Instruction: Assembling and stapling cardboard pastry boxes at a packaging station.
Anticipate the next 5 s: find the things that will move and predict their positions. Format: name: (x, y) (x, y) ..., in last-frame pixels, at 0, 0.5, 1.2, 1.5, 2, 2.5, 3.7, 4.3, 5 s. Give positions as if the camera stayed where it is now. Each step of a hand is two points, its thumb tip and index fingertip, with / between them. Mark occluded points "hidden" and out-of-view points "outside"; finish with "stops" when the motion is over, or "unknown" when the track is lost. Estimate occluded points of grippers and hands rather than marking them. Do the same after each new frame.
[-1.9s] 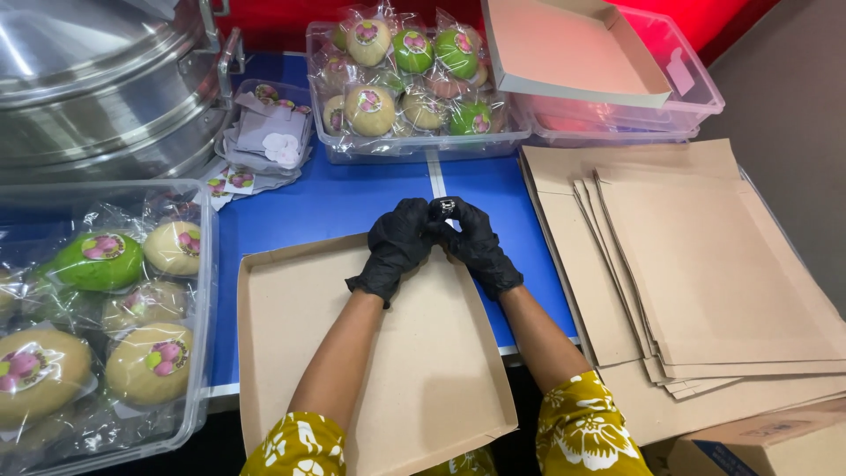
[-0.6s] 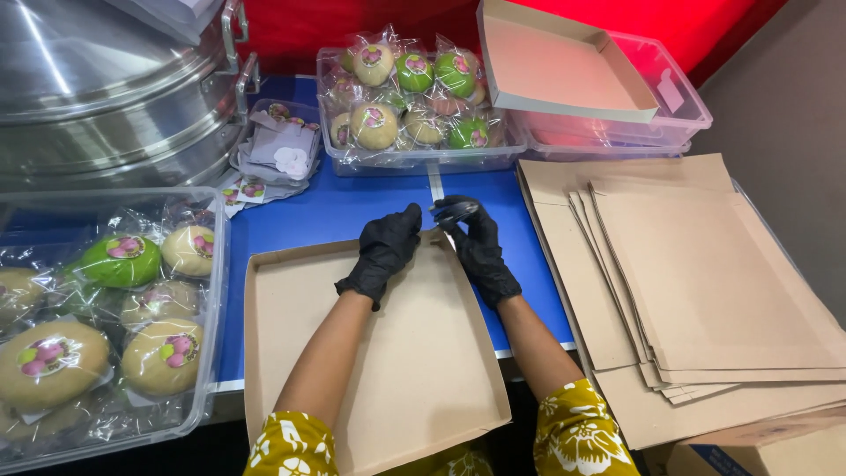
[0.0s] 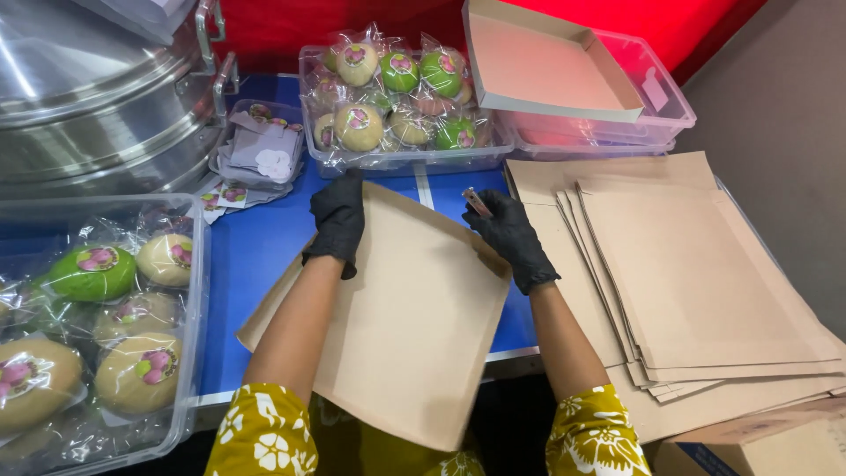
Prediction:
brown cardboard tray: (390, 311) (419, 352) (393, 358) (385, 351) (393, 339) (394, 321) (382, 284) stops
small metal stapler: (477, 204) (420, 237) (422, 249) (474, 221) hidden hidden hidden hidden hidden
left hand: (357, 177)/(351, 188) (373, 240)/(373, 221) (346, 253)/(355, 242) (318, 243)/(321, 229) (302, 236)/(298, 219) (264, 285)/(270, 242) (348, 317)/(346, 282) (363, 378)/(364, 355) (384, 396)/(376, 366)
right hand: (460, 216)/(468, 204) (420, 251)/(419, 233) (427, 252)/(426, 240) (453, 235)/(461, 222) (449, 231)/(462, 219) (452, 243)/(460, 231) (463, 282)/(471, 270) (417, 376)/(411, 354) (433, 388)/(424, 360)

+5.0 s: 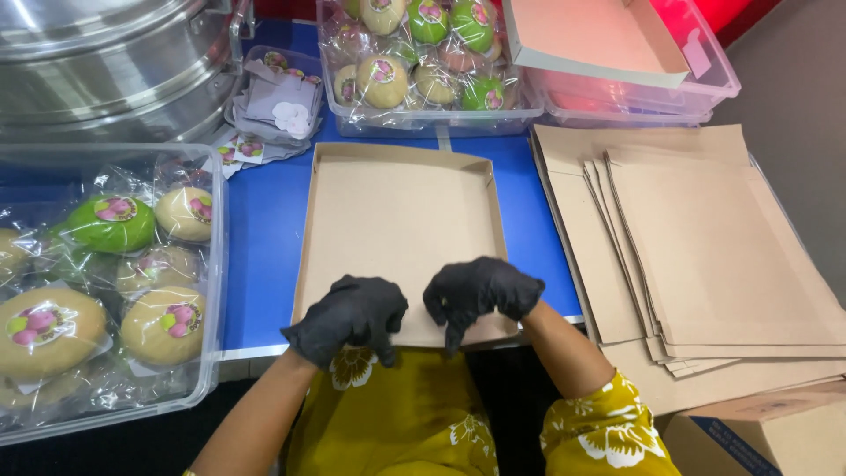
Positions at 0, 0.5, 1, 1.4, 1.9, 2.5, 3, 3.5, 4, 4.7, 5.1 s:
brown cardboard tray: (403, 242) (431, 229) (443, 240) (426, 240) (396, 234) (384, 240) (446, 215) (433, 222) (409, 229) (383, 231) (374, 241)
left hand: (403, 359)/(394, 329) (412, 318)/(413, 305) (391, 335)/(377, 332) (378, 373)/(371, 360) (402, 375)/(403, 357) (392, 366)/(403, 340) (373, 334)/(387, 301) (390, 326)/(400, 296) (405, 345)/(414, 318) (393, 338)/(402, 318) (376, 350)/(382, 333)
right hand: (453, 352)/(442, 324) (432, 339)/(441, 308) (421, 342)/(424, 322) (461, 348)/(458, 326) (450, 341)/(442, 330) (468, 324)/(458, 321) (417, 320)/(408, 303) (425, 322)/(425, 304) (445, 324)/(446, 300) (431, 350)/(430, 326) (457, 359)/(455, 343)

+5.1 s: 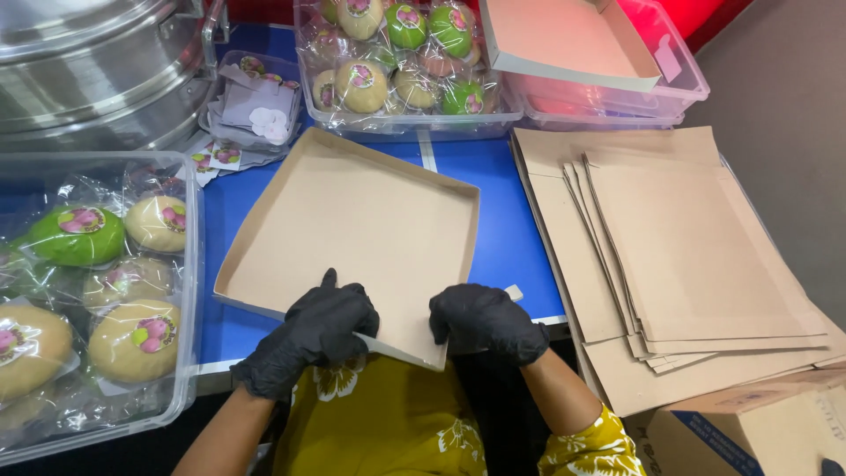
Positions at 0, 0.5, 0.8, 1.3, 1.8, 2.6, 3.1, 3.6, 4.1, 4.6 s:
brown cardboard tray: (360, 241) (409, 226) (413, 218) (411, 222) (385, 232) (358, 227) (355, 237) (351, 263) (366, 279) (369, 283)
small metal stapler: hidden hidden hidden hidden (494, 281) (505, 285) (512, 287) (495, 231) (482, 192) (495, 192)
left hand: (364, 352)/(370, 334) (349, 313)/(355, 302) (352, 339)/(357, 329) (366, 325)/(370, 316) (361, 333)/(364, 322) (363, 329)/(363, 319) (439, 374)/(433, 359) (458, 392)/(449, 371) (384, 175)/(386, 150) (360, 175)/(357, 172)
right hand: (447, 358)/(444, 341) (394, 339)/(387, 340) (380, 331)/(381, 320) (404, 330)/(410, 308) (425, 336)/(428, 315) (447, 279)/(434, 266) (449, 332)/(432, 320) (443, 310)/(434, 297) (412, 179)/(407, 159) (424, 176)/(423, 175)

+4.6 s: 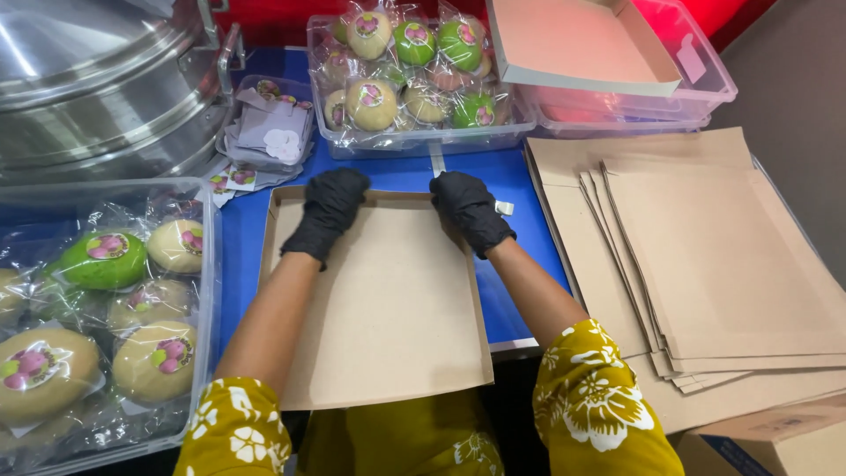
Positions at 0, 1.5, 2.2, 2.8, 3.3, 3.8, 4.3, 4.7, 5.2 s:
brown cardboard tray: (377, 299) (447, 188) (608, 21) stops
small metal stapler: (500, 208) hidden (652, 147) hidden hidden (387, 390) hidden hidden hidden
flat brown cardboard box blank: (727, 259) (727, 259) (727, 259) (741, 268) (661, 244) (408, 337) (406, 285) (403, 307) (400, 310)
left hand: (366, 193)/(363, 191) (274, 181)/(299, 168) (342, 199)/(341, 195) (341, 200)/(342, 198) (361, 210)/(358, 200) (338, 216)/(328, 176) (304, 207)/(300, 183) (308, 203)/(313, 186) (307, 195)/(305, 186)
right hand: (428, 194)/(427, 192) (580, 120)/(596, 102) (683, 88)/(682, 91) (621, 185)/(628, 181) (522, 207)/(537, 202) (315, 426)/(325, 428) (423, 248)/(421, 221) (410, 270)/(416, 240) (406, 271)/(414, 248)

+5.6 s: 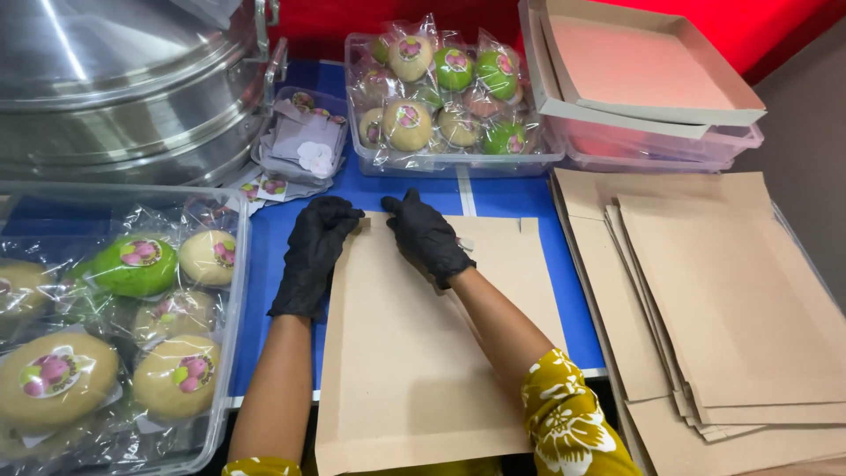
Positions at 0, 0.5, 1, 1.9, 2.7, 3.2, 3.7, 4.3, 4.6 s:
small metal stapler: (461, 246) hidden hidden (434, 314) stops
flat brown cardboard box blank: (436, 337) (442, 344) (446, 345) (441, 354) (434, 356) (432, 352) (437, 349) (429, 354) (429, 351)
left hand: (352, 220)/(357, 213) (361, 225)/(360, 217) (357, 226)/(361, 221) (369, 232)/(369, 227) (384, 241)/(392, 232) (397, 263)/(403, 237) (384, 258)/(397, 234) (376, 258)/(386, 236) (375, 257)/(390, 239)
right hand: (392, 222)/(382, 200) (387, 230)/(384, 225) (393, 222)/(391, 213) (438, 245)/(431, 236) (466, 242)/(460, 233) (448, 249)/(447, 237) (459, 242)/(458, 235) (430, 257)/(424, 250) (428, 256)/(417, 244)

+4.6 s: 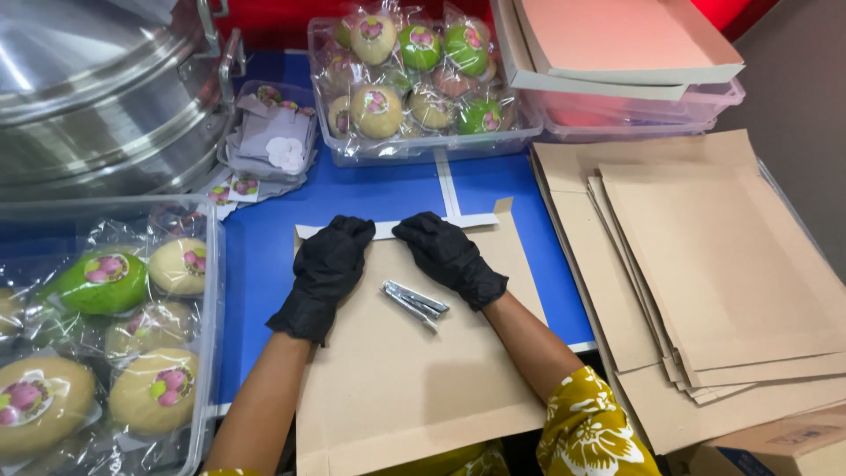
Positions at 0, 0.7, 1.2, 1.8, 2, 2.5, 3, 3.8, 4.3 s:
small metal stapler: (415, 304) (415, 304) (415, 304) (415, 304) (415, 304) (407, 296) (367, 204) (336, 200) (343, 198)
flat brown cardboard box blank: (416, 337) (418, 336) (418, 331) (425, 329) (429, 327) (429, 329) (428, 330) (430, 332) (434, 333)
left hand: (359, 246)/(373, 227) (319, 220)/(310, 196) (313, 214)/(311, 206) (330, 213)/(328, 211) (327, 213)/(329, 211) (325, 214)/(324, 211) (328, 212)/(309, 187) (326, 215)/(311, 199) (324, 213)/(306, 183)
right hand: (411, 240)/(399, 229) (450, 215)/(450, 199) (411, 222)/(402, 210) (354, 232)/(353, 208) (341, 227)/(340, 212) (413, 327)/(431, 293) (366, 220)/(365, 194) (336, 214)/(337, 194) (335, 213)/(337, 198)

